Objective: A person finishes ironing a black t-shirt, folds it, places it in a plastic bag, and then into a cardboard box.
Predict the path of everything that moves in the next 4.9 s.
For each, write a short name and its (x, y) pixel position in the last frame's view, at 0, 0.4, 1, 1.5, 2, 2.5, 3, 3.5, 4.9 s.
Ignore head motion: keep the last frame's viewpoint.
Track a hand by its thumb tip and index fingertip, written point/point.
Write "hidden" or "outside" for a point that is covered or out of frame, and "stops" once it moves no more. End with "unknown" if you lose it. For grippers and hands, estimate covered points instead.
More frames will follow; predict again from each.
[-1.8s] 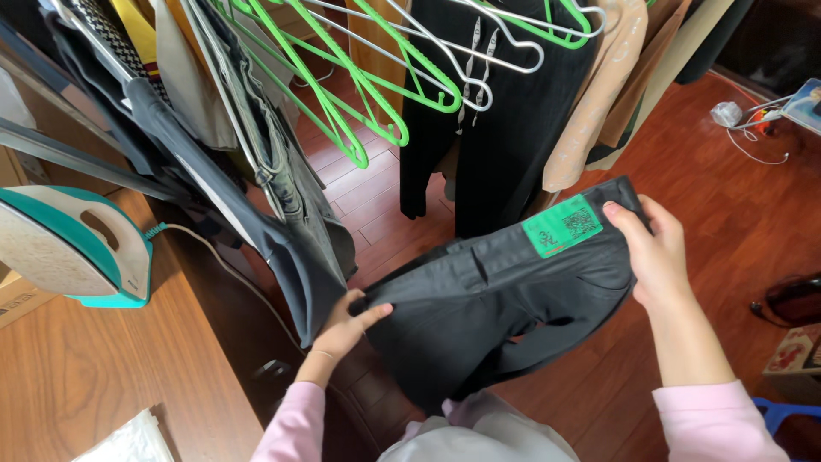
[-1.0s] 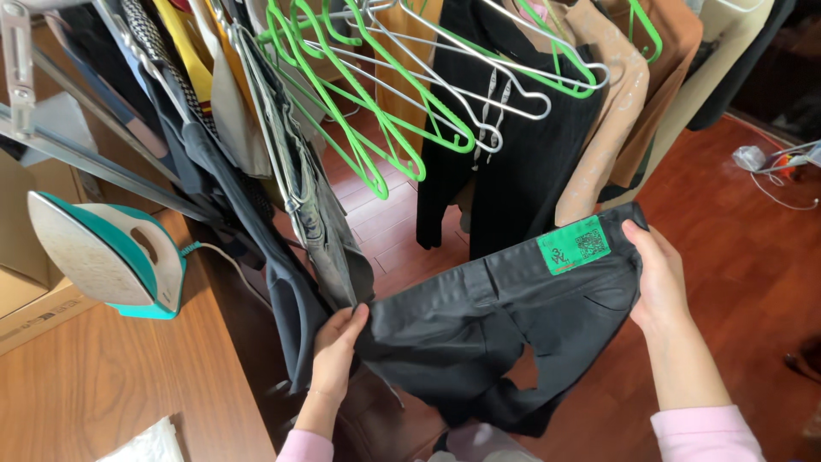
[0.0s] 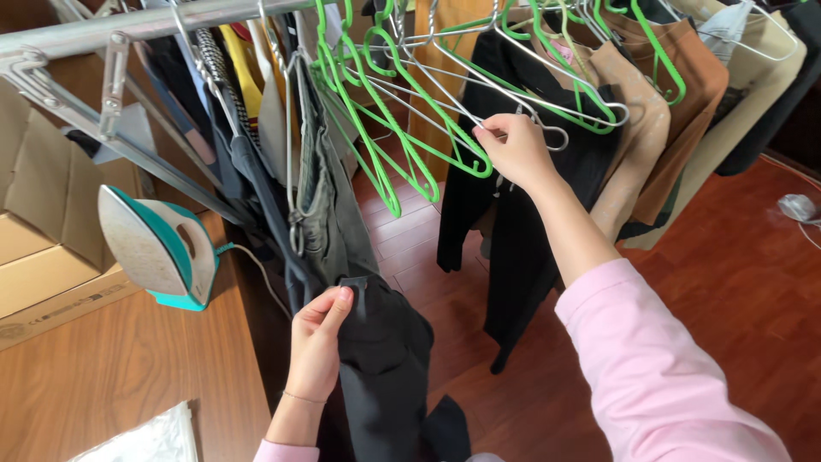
black trousers with green label: (385, 366) (389, 359) (410, 350) (404, 353) (397, 361) (410, 371) (433, 398) (432, 389) (400, 360)
white wire hanger: (423, 92) (455, 80) (586, 310) (572, 335) (547, 334) (521, 326) (579, 394) (547, 386) (417, 315)
left hand: (349, 292)/(361, 299) (358, 284)/(365, 305) (391, 282)/(401, 274) (387, 282)/(394, 277) (383, 282)/(393, 287) (376, 279)/(382, 271) (416, 309)/(427, 315) (370, 297)/(384, 303) (245, 266)/(259, 274)
right hand: (477, 129)/(482, 149) (526, 128)/(517, 137) (728, 394)/(708, 389) (720, 419)/(697, 417) (686, 408)/(664, 405) (686, 363)/(638, 374) (421, 354)/(402, 338) (494, 375)/(493, 355) (602, 327)/(544, 383)

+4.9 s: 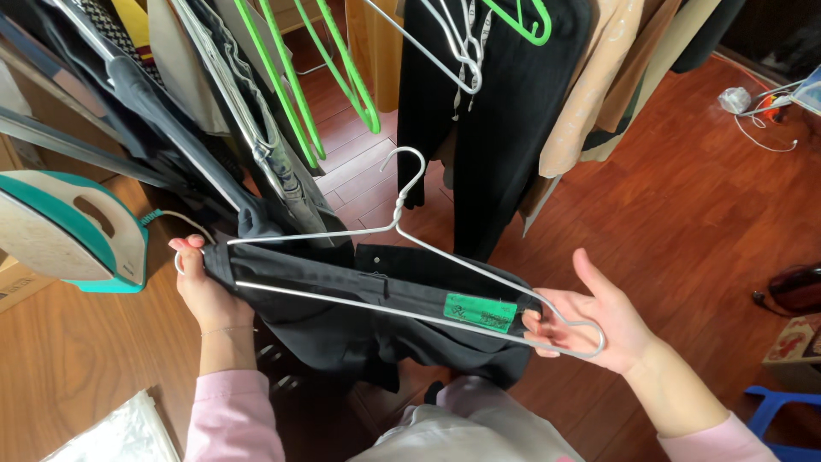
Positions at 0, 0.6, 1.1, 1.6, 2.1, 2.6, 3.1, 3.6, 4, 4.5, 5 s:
black trousers with green label: (378, 314) (376, 314) (413, 316) (381, 318) (386, 318) (382, 299) (447, 331) (484, 338) (509, 328) (515, 296) (423, 290)
white wire hanger: (391, 267) (392, 266) (409, 255) (358, 261) (339, 254) (361, 242) (466, 302) (500, 284) (556, 275) (564, 242) (424, 246)
bunch of green plastic hangers: (301, 71) (301, 71) (301, 71) (301, 71) (301, 71) (301, 71) (301, 71) (301, 71) (301, 71) (301, 71) outside
left hand: (179, 238)/(199, 244) (184, 232)/(211, 237) (235, 249)/(258, 250) (168, 235)/(190, 242) (141, 258)/(184, 259) (161, 297)/(202, 295) (294, 255)/(320, 268) (347, 210)/(367, 222) (438, 252)/(430, 248) (395, 201)/(352, 182) (366, 74)/(279, 46)
right hand: (586, 248)/(530, 312) (593, 236)/(533, 290) (609, 228)/(583, 263) (567, 335)/(557, 315) (554, 289)/(569, 286) (514, 230)/(511, 225) (527, 278)/(514, 275) (563, 303)/(545, 303) (628, 298)/(605, 296) (627, 281)/(609, 273) (441, 261)/(424, 252)

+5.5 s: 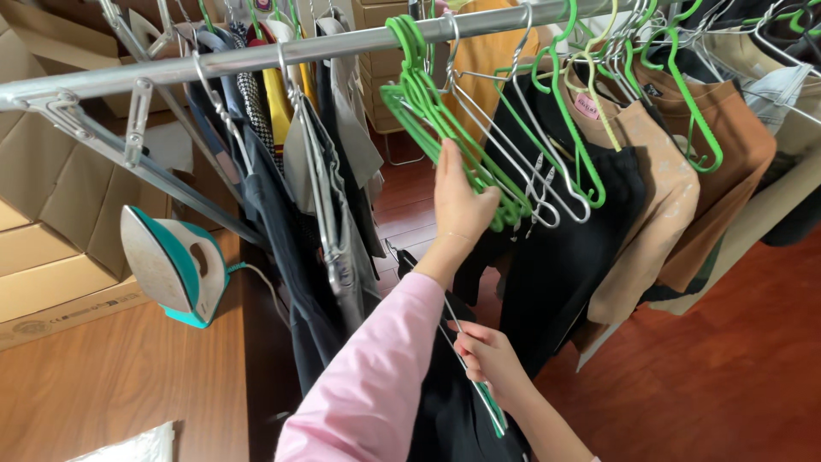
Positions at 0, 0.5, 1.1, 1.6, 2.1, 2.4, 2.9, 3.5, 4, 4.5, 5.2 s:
black trousers with green label: (449, 385) (497, 367) (446, 286) (412, 256) (418, 257) (418, 257) hidden hidden hidden hidden hidden
white wire hanger: (455, 334) (497, 298) (452, 198) (405, 154) (411, 155) (411, 155) hidden hidden hidden hidden hidden
bunch of green plastic hangers: (449, 135) (553, 121) (527, 131) (527, 131) (527, 131) hidden hidden hidden hidden hidden hidden
left hand: (486, 189)/(446, 138) (570, 179)/(542, 125) (337, 197)/(343, 174) (276, 300)/(280, 279) (305, 457)/(305, 433) outside outside unknown
right hand: (460, 342)/(446, 327) (508, 313)/(511, 306) (443, 222)/(426, 193) (398, 161)/(384, 135) (453, 252)/(443, 256) (392, 386)/(379, 391) outside outside outside outside outside

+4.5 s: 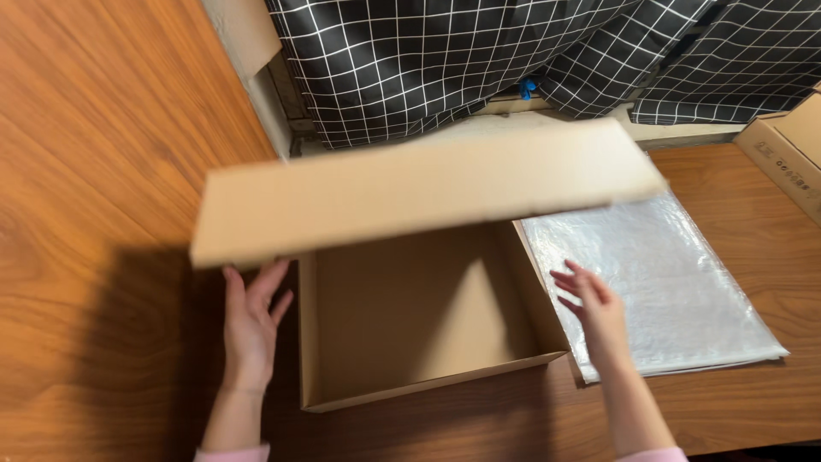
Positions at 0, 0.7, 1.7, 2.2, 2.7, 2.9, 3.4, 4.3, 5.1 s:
brown cardboard mailer box: (423, 263) (428, 313) (442, 251) (421, 255) (416, 273) (421, 268) (472, 410) outside hidden
left hand: (222, 275)/(283, 258) (298, 404)/(296, 387) (221, 318)/(250, 290) (231, 292)/(242, 256) (147, 267)/(211, 222) (217, 280)/(231, 258) outside/(232, 382) outside outside
right hand: (577, 273)/(564, 263) (581, 353)/(577, 359) (721, 241)/(657, 196) (654, 208)/(631, 188) (731, 189)/(659, 164) (647, 211)/(629, 202) (746, 400)/(695, 314) outside outside

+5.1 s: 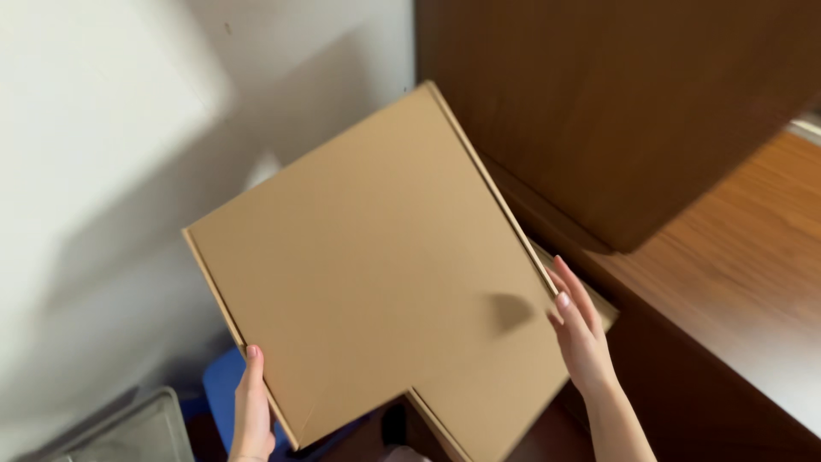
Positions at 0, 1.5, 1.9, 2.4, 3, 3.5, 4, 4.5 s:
brown cardboard mailer box: (372, 257) (322, 237) (310, 222) stops
brown cardboard mailer box: (507, 385) (507, 385) (507, 385) (372, 264) (373, 274) (360, 366) (579, 438) (743, 377)
left hand: (253, 347)/(275, 343) (305, 312)/(296, 313) (304, 321)/(307, 316) (324, 345)/(330, 350) (366, 376)/(368, 379) (319, 458)/(325, 444) (420, 439)/(427, 416) (518, 330)/(504, 327)
right hand: (562, 295)/(556, 260) (534, 270)/(532, 267) (536, 277)/(538, 270) (514, 274)/(535, 276) (510, 264)/(520, 271) (548, 367)/(559, 365) outside outside

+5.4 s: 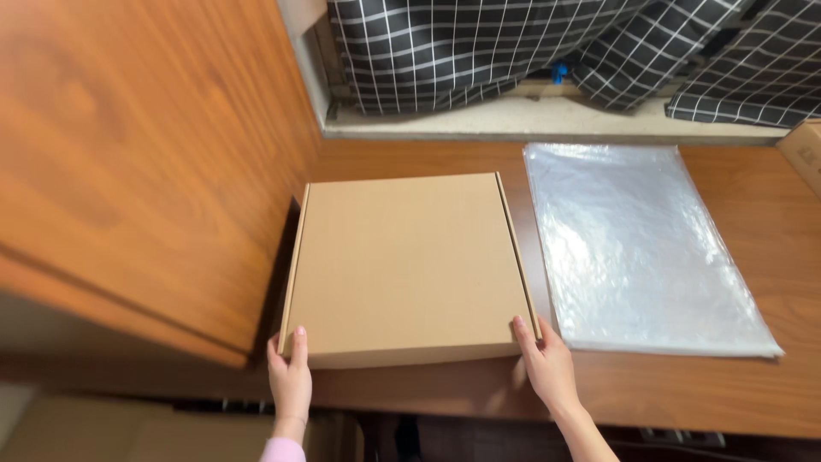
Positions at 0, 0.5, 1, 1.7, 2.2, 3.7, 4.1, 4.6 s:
brown cardboard mailer box: (408, 267) (406, 198) (397, 207) (391, 181) (396, 191) (389, 187) stops
lavender garment in clear plastic bag: hidden hidden hidden (387, 182) (387, 182) (547, 158) (727, 232) (695, 249)
left hand: (298, 331)/(286, 333) (316, 264)/(315, 257) (308, 254)/(307, 290) (244, 163)/(237, 136) (292, 119)/(287, 93) (429, 185)/(425, 179) (591, 238)/(567, 230) (562, 270)/(546, 262)
right hand: (518, 320)/(514, 330) (523, 259)/(523, 267) (511, 254)/(504, 270) (511, 273)/(517, 255) (525, 314)/(529, 293) (605, 199)/(595, 201) (766, 254)/(757, 261) (738, 275)/(745, 267)

